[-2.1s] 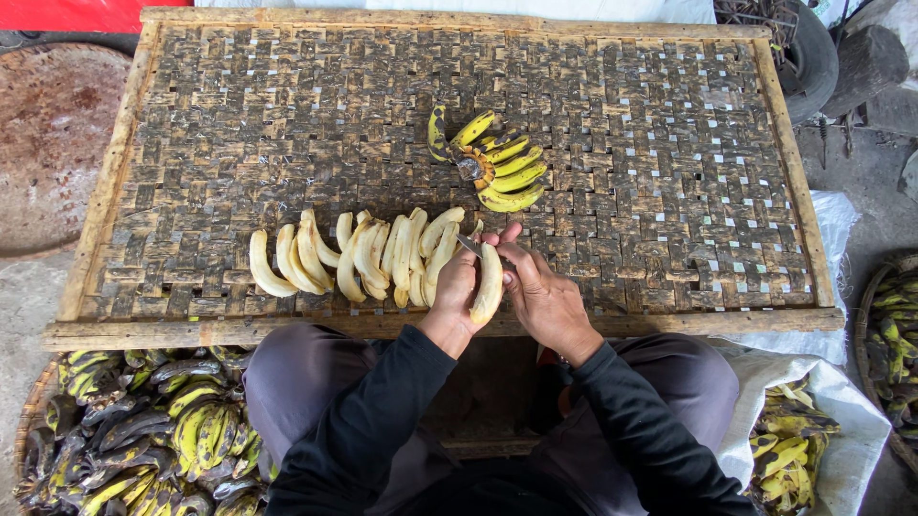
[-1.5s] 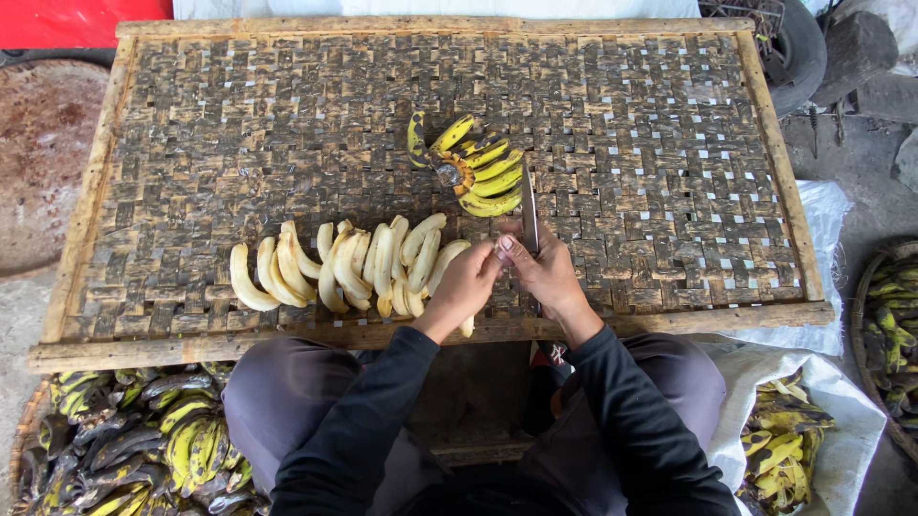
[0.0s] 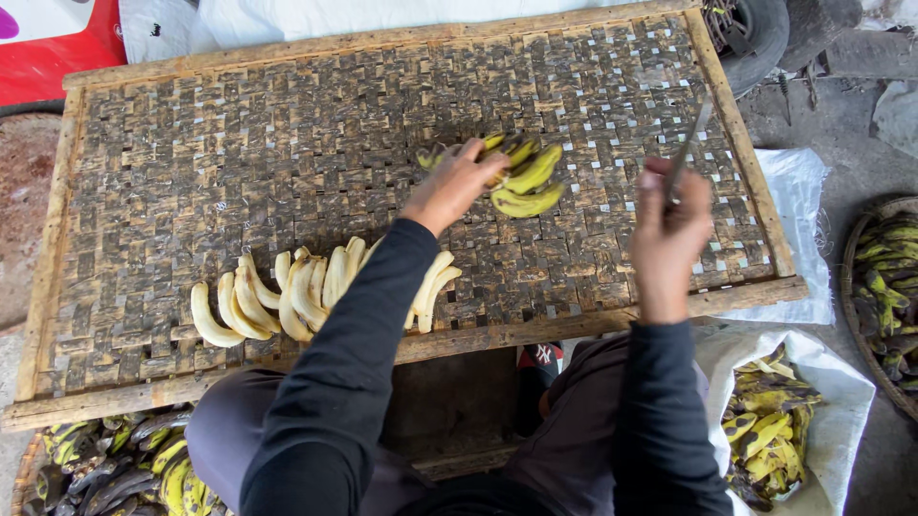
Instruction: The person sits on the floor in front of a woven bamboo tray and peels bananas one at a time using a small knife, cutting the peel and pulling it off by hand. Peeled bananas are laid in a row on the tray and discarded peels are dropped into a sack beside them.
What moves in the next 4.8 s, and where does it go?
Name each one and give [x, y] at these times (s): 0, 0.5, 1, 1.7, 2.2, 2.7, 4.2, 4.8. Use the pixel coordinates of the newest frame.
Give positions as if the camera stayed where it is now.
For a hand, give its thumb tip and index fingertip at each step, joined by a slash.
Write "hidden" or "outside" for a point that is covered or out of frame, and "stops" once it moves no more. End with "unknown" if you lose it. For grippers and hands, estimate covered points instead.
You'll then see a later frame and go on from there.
small steel knife: [683, 155] [665, 174] [652, 172] [480, 218] [438, 265] [425, 247] hidden [431, 229]
bunch of unpeeled yellow bananas: [522, 176] [536, 223] [535, 210] stops
small banana: [429, 158] [456, 193] [453, 220] [447, 268] [446, 260] [448, 256] [425, 271] [422, 249]
left hand: [479, 184]/[506, 163] [493, 259]/[515, 216] [485, 176]/[461, 167] [466, 258]/[455, 229] [442, 270]/[435, 237] [440, 271]/[438, 233] [408, 253]/[407, 230] [425, 262]/[416, 235]
right hand: [646, 177]/[652, 170] [634, 194]/[635, 187] [630, 197]/[639, 187] [505, 248]/[485, 218] [458, 289]/[459, 246] [444, 271]/[466, 249] [813, 399]/[811, 401] [426, 252]/[439, 235]

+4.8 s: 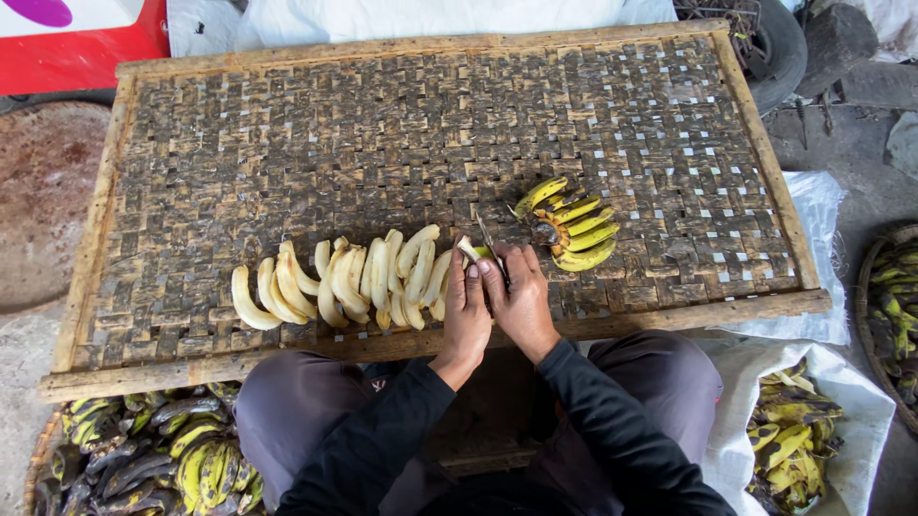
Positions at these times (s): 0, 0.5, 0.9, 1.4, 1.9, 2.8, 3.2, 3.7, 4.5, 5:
small steel knife: [486, 236] [518, 233] [540, 230] [530, 236] [535, 232] [603, 219] [492, 265] [504, 259] [484, 267] [489, 268]
small banana: [473, 255] [477, 268] [487, 276] [486, 280] [500, 278] [441, 266] [446, 258] [448, 272] [448, 267] [456, 275]
banana peel: hidden hidden hidden hidden hidden [554, 269] [494, 314] [488, 317] [473, 288] [501, 287]
left hand: [473, 268]/[462, 242] [471, 271]/[463, 245] [478, 272]/[471, 246] [470, 267]/[473, 246] [512, 289]/[492, 257] [418, 234]/[427, 217] [449, 240]/[439, 215] [429, 244]/[439, 233] [443, 259]/[443, 248] [447, 262]/[455, 247]
right hand: [481, 258]/[493, 243] [496, 263]/[496, 251] [519, 249]/[501, 247] [505, 259]/[496, 261] [514, 252]/[505, 262] [568, 237]/[555, 234] [470, 308]/[476, 284] [477, 288]/[474, 293] [465, 295]/[477, 276] [478, 282]/[480, 280]

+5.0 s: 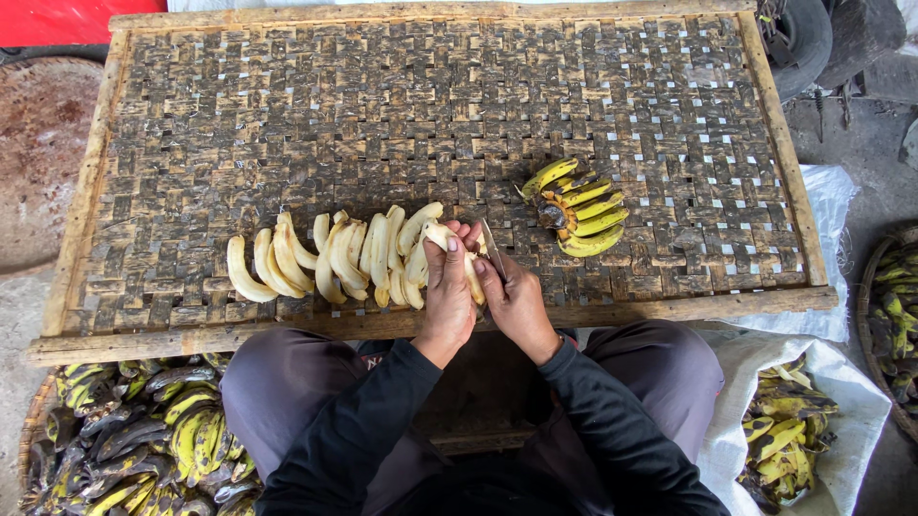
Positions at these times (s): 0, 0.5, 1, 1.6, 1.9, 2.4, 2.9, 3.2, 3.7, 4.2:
small steel knife: [492, 251] [603, 219] [563, 236] [511, 259] [483, 271] [433, 282] [430, 274] [424, 263] [425, 242] [480, 179]
small banana: [458, 257] [449, 248] [402, 221] [435, 244] [418, 238] [414, 239] [421, 247] [435, 255] [453, 275] [360, 286]
banana peel: [503, 271] [533, 271] [843, 426] hidden hidden hidden hidden hidden hidden hidden
left hand: [449, 243]/[458, 228] [428, 226]/[446, 210] [373, 192]/[375, 173] [407, 216]/[416, 207] [380, 210]/[389, 198] [374, 211]/[383, 197] [384, 220]/[398, 208] [404, 222]/[424, 217] [434, 236]/[446, 236] [353, 230]/[361, 218]
right hand: [480, 265]/[482, 263] [567, 247]/[547, 253] [860, 410]/[863, 428] [894, 349]/[887, 330] [487, 286]/[479, 257] [452, 303]/[444, 265] [451, 294]/[445, 256] [455, 287]/[447, 249] [460, 268]/[455, 236] [520, 215]/[498, 177]

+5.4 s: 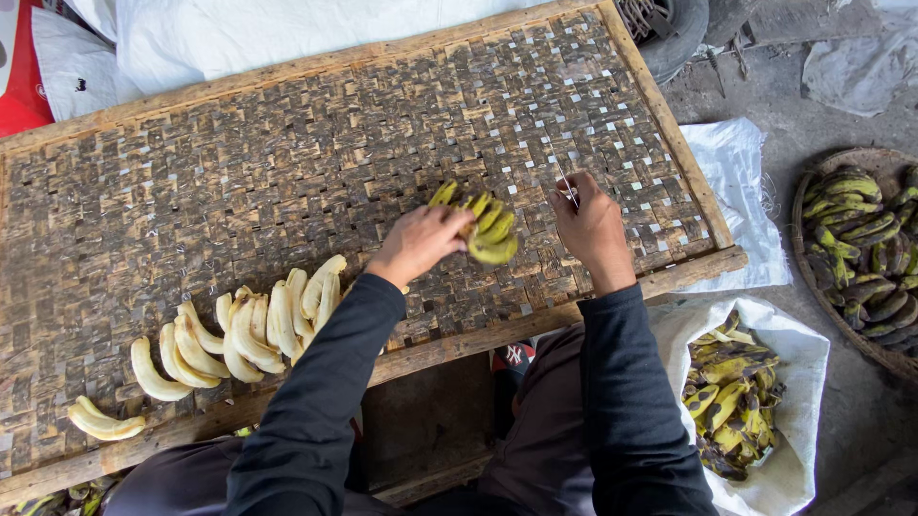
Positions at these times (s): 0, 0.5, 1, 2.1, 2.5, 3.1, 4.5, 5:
small steel knife: [565, 182] [564, 176] [548, 171] [785, 319] [640, 314] [325, 304] [381, 230] [371, 248]
bunch of unpeeled yellow bananas: [480, 225] [467, 225] [448, 231] stops
small banana: hidden [447, 179] [427, 183] [419, 196] [431, 197] [320, 263] [355, 308] [360, 295]
banana bunch crown stem: hidden [427, 208] hidden [788, 332] hidden hidden hidden hidden
left hand: [461, 245]/[467, 217] [441, 205]/[430, 200] [396, 213]/[421, 194] [394, 193]/[412, 166] [414, 201]/[435, 179] [319, 253]/[311, 241] [352, 306]/[369, 272] [336, 277]/[355, 252]
right hand: [555, 193]/[564, 184] [555, 188]/[563, 179] [545, 186]/[556, 174] [754, 323]/[808, 331] [778, 363]/[814, 386] [351, 313]/[337, 263] [406, 249]/[412, 229] [371, 280]/[385, 260]

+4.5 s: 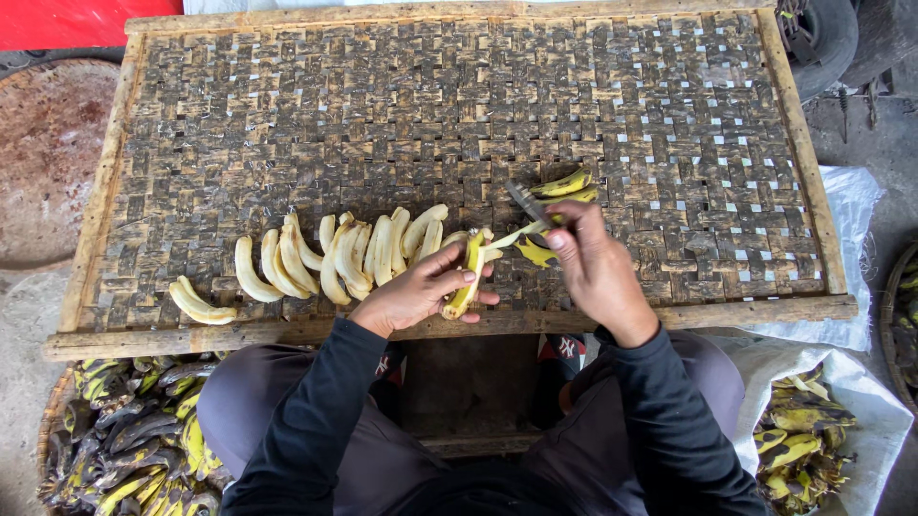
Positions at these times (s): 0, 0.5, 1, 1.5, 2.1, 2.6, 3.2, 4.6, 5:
small steel knife: [531, 206] [508, 222] [495, 227] [523, 228] [808, 248] hidden hidden [415, 262] [416, 257]
small banana: [468, 275] [476, 265] [466, 263] [469, 276] [457, 265] [427, 253] [422, 253] [434, 278] [435, 276]
banana peel: [519, 234] [509, 249] [497, 259] [486, 268] [688, 269] [808, 443] hidden hidden hidden
left hand: [468, 273]/[486, 244] [460, 241]/[478, 220] [451, 249]/[463, 242] [442, 248]/[456, 244] [440, 236]/[457, 217] [412, 221]/[426, 216] [390, 222]/[408, 215] [418, 233]/[432, 238] [423, 231]/[434, 236]
right hand: [554, 232]/[560, 213] [501, 253]/[517, 236] [482, 249]/[491, 239] [494, 255]/[494, 245] [751, 265]/[758, 269] [805, 444]/[829, 464] [730, 321]/[688, 314] [451, 285]/[450, 251] [454, 282]/[452, 249]

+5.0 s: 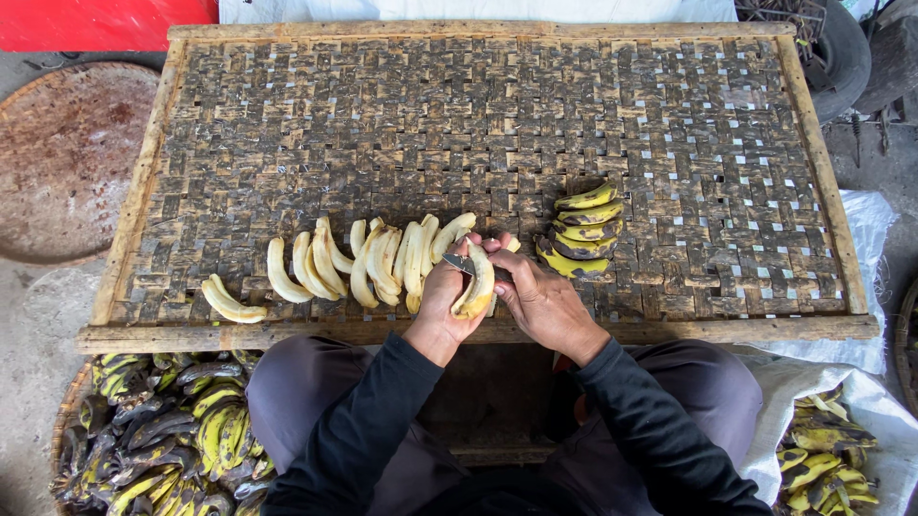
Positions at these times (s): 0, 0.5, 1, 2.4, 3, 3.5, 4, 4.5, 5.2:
small steel knife: [460, 264] [467, 257] [466, 255] [692, 233] [676, 242] [677, 246] [892, 312] [857, 265] [864, 301]
small banana: [479, 282] [488, 283] [487, 291] [324, 267] stops
small banana: [587, 196] [587, 196] [587, 196] [603, 193] [601, 197] [520, 266] [460, 263] [462, 258] [460, 267]
left hand: [462, 239]/[474, 244] [472, 242]/[486, 248] [468, 254]/[487, 253] [610, 200]/[597, 181] [614, 193]/[602, 183] [541, 268]/[534, 247] [472, 253]/[466, 242] [475, 247]/[470, 236] [466, 247]/[476, 240]
right hand: [496, 289]/[497, 257] [500, 286]/[504, 254] [507, 291]/[497, 259] [687, 234]/[697, 224] [695, 238]/[682, 228] [683, 257]/[676, 241] [902, 276]/outside [851, 280]/[865, 281] [860, 288]/[862, 286]

